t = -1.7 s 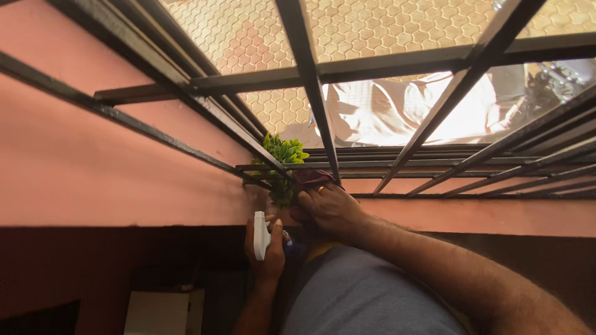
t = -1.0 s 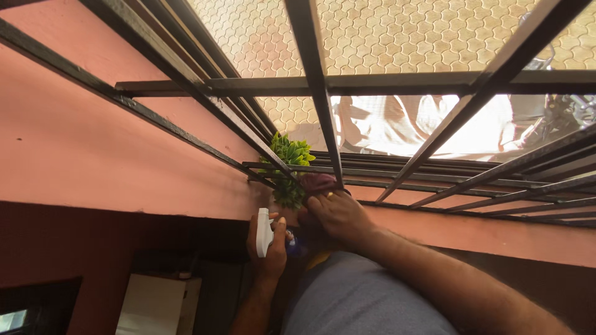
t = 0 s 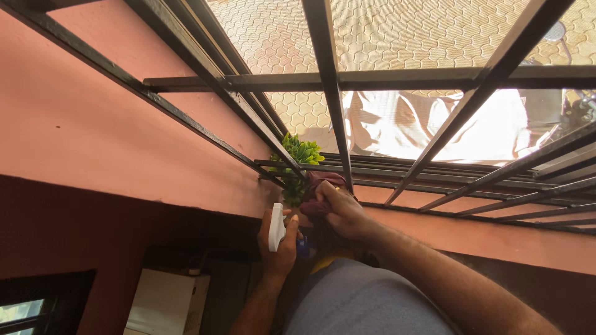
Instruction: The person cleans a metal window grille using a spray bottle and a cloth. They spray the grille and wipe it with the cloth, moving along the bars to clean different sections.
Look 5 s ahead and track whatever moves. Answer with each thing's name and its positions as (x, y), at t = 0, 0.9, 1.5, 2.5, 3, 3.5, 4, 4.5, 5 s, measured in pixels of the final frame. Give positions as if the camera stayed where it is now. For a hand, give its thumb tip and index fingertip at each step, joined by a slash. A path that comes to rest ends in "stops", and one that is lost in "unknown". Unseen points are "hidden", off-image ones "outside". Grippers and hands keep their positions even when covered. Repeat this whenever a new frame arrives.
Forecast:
blue spray bottle with white trigger head: (284, 234) (270, 239) (262, 238) (239, 239) (253, 231) (247, 231) (258, 235) (315, 248) (329, 246)
maroon cloth: (321, 191) (291, 195) (291, 195) (274, 198) (284, 196) (286, 196) (320, 219) (340, 213) (346, 217)
left hand: (295, 218)/(290, 214) (281, 221)/(276, 218) (273, 222)/(268, 217) (251, 222)/(245, 218) (266, 217)/(259, 210) (259, 214)/(253, 208) (272, 221)/(266, 215) (335, 254)/(316, 193) (349, 249)/(338, 211)
right hand: (314, 206)/(321, 200) (281, 197)/(298, 174) (284, 185)/(289, 161) (267, 198)/(274, 158) (283, 197)/(287, 164) (289, 196)/(291, 168) (327, 226)/(343, 193) (340, 213)/(363, 189) (337, 224)/(350, 219)

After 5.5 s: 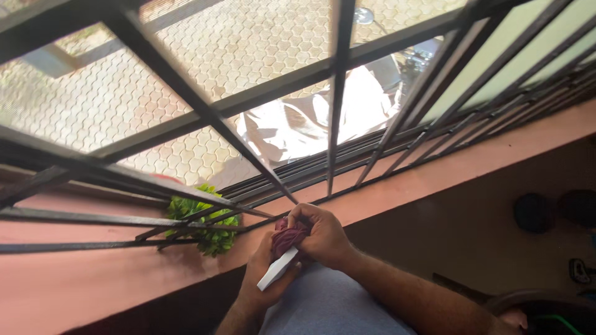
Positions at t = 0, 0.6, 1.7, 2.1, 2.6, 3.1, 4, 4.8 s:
blue spray bottle with white trigger head: (277, 269) (313, 248) (467, 242) (576, 232) (568, 212) outside outside outside
maroon cloth: (289, 236) (335, 222) (459, 205) (482, 197) (503, 175) outside (541, 132) outside
left hand: (297, 266)/(289, 236) (335, 241)/(328, 221) (485, 257)/(459, 205) (462, 210)/(450, 201) (516, 176)/(492, 150) outside (536, 138)/(549, 131) outside
right hand: (284, 237)/(291, 228) (347, 285)/(355, 235) (457, 244)/(475, 220) (565, 228)/(567, 209) (558, 203)/(561, 188) (595, 228)/(593, 216) outside outside

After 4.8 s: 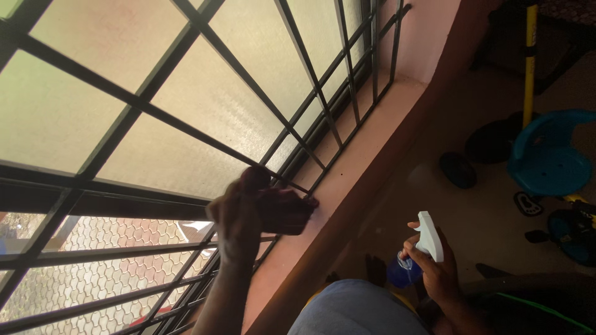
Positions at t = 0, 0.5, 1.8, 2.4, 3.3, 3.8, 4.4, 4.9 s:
blue spray bottle with white trigger head: (419, 250) (399, 248) (401, 233) (415, 217) (382, 211) (386, 206) (318, 246) (307, 243)
maroon cloth: (277, 205) (292, 215) (279, 210) (266, 212) (321, 213) (341, 221) (276, 254) (265, 253)
left hand: (258, 181)/(260, 168) (273, 174)/(252, 171) (254, 169)/(234, 153) (236, 164)/(219, 147) (330, 220)/(318, 200) (253, 274)/(252, 261) (312, 222)/(323, 225) (323, 195)/(337, 200)
right hand: (410, 245)/(409, 225) (386, 246)/(387, 224) (390, 229)/(389, 211) (374, 213)/(373, 198) (356, 205)/(352, 193) (362, 216)/(359, 199) (295, 246)/(297, 233) (286, 244)/(285, 233)

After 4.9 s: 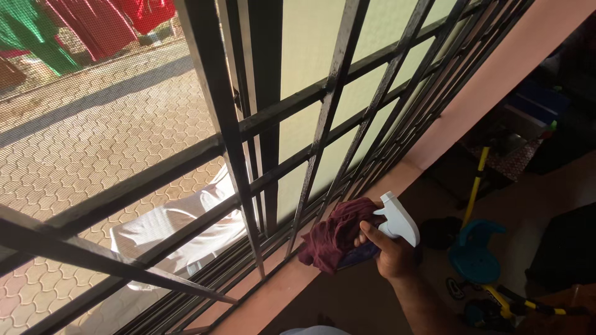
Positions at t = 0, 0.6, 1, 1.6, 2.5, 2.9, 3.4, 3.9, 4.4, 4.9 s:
blue spray bottle with white trigger head: (389, 228) (392, 228) (392, 230) (380, 250) (450, 178) (460, 184) (455, 179) (450, 161) (439, 174) (447, 168)
maroon cloth: (337, 234) (338, 234) (340, 235) (328, 253) (388, 188) (408, 175) (433, 158) (438, 140) (426, 153) (433, 147)
left hand: (349, 214)/(358, 222) (345, 213)/(349, 226) (343, 214)/(354, 219) (328, 297)/(300, 238) (381, 181)/(367, 168) (405, 170)/(385, 155) (485, 195)/(441, 157) (465, 163)/(450, 145) (461, 173)/(449, 165) (466, 171)/(462, 162)
right hand: (365, 227)/(365, 218) (368, 226)/(371, 204) (368, 227)/(371, 206) (354, 262)/(354, 235) (437, 184)/(424, 174) (446, 181)/(440, 178) (449, 185)/(435, 168) (453, 161)/(436, 150) (445, 172)/(409, 165) (442, 153)/(428, 143)

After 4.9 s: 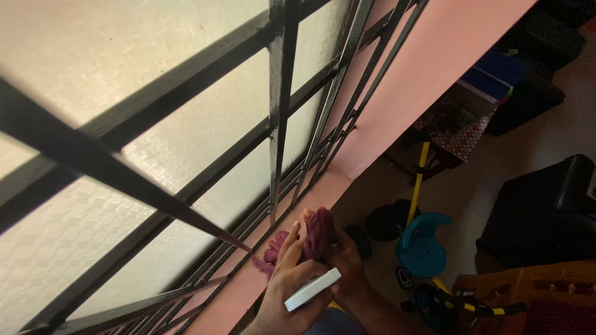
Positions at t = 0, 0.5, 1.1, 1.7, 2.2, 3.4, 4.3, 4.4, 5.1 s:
blue spray bottle with white trigger head: (312, 290) (349, 208) (331, 153) (322, 143) (321, 146) (328, 137) (329, 145) (328, 146) (327, 153)
maroon cloth: (305, 239) (366, 155) (340, 144) (336, 155) (327, 134) (335, 145) (370, 67) (374, 55) (352, 92)
left hand: (336, 293)/(333, 277) (363, 203)/(355, 195) (344, 149)/(342, 143) (331, 142)/(333, 132) (331, 144)/(331, 133) (333, 135)/(332, 122) (337, 145)/(339, 135) (337, 146)/(340, 138) (334, 153)/(337, 145)
right hand: (322, 239)/(311, 218) (365, 147)/(380, 124) (332, 124)/(339, 118) (325, 147)/(324, 121) (327, 137)/(328, 114) (333, 135)/(331, 114) (373, 44)/(380, 18) (381, 34)/(394, 6) (358, 67)/(375, 51)

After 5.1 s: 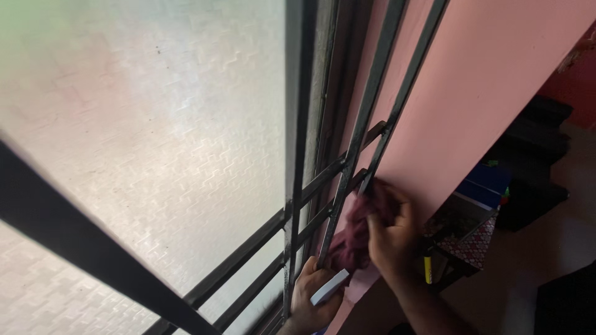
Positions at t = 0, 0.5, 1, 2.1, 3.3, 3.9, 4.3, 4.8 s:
maroon cloth: (359, 226) (365, 214) (369, 217) (366, 211) (370, 222) (377, 196) stops
right hand: (366, 200)/(385, 183) (368, 167)/(375, 148) (372, 174)/(385, 156) (373, 172)/(389, 154) (379, 179)/(402, 170) (392, 118)/(413, 100) (412, 149)/(440, 127) (390, 126)/(410, 102)

